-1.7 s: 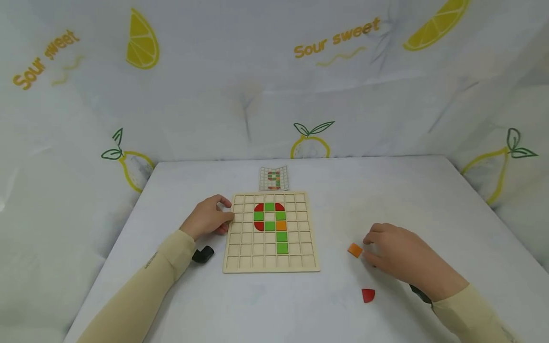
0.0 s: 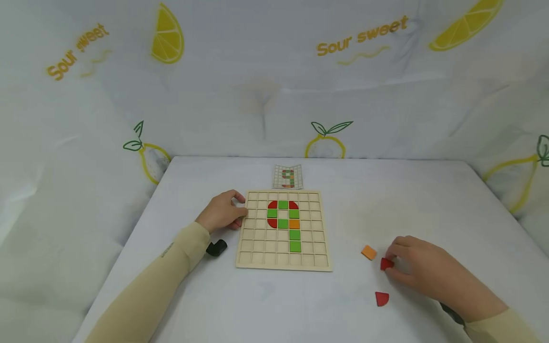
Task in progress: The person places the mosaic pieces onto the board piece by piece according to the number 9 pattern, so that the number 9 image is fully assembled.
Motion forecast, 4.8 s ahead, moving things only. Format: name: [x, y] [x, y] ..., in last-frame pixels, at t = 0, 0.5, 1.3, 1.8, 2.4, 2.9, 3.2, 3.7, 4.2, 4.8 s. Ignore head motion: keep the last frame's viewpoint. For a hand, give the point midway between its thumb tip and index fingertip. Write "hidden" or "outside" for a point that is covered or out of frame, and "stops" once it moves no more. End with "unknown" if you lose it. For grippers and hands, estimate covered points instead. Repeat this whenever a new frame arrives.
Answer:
red quarter-circle mosaic piece: [387, 264] [333, 246] [296, 255] stops
right hand: [395, 272] [342, 251] [309, 258] [308, 261] [307, 262] [308, 258] [335, 252] [369, 258] [376, 258] [375, 256]

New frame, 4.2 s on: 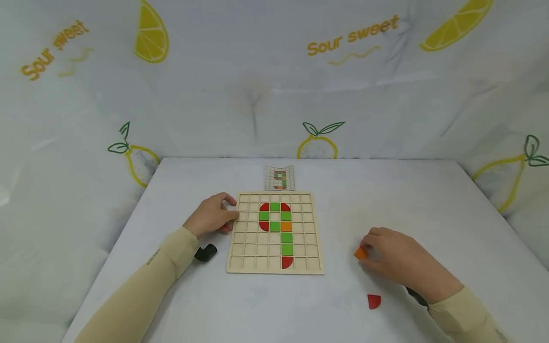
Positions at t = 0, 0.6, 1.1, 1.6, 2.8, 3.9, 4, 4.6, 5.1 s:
orange square mosaic piece: [361, 253] [357, 251] [338, 247] [298, 243] [273, 262] stops
right hand: [369, 260] [367, 258] [348, 252] [308, 249] [285, 264] [301, 260] [312, 259] [368, 303] [383, 310]

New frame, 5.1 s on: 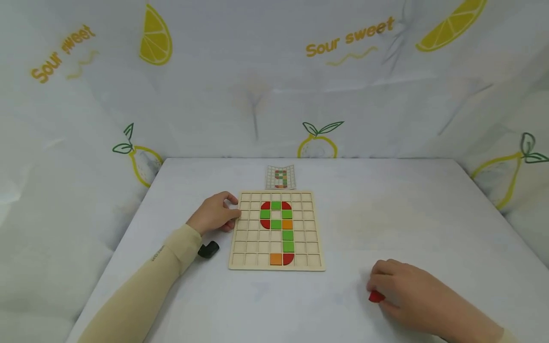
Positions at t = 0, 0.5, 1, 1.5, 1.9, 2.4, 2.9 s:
red quarter-circle mosaic piece: [376, 296] [371, 287] [331, 263] [284, 251] [265, 253] [261, 256] [260, 257]
right hand: [384, 304] [382, 296] [341, 271] [298, 257] [280, 257] [275, 258] [274, 259]

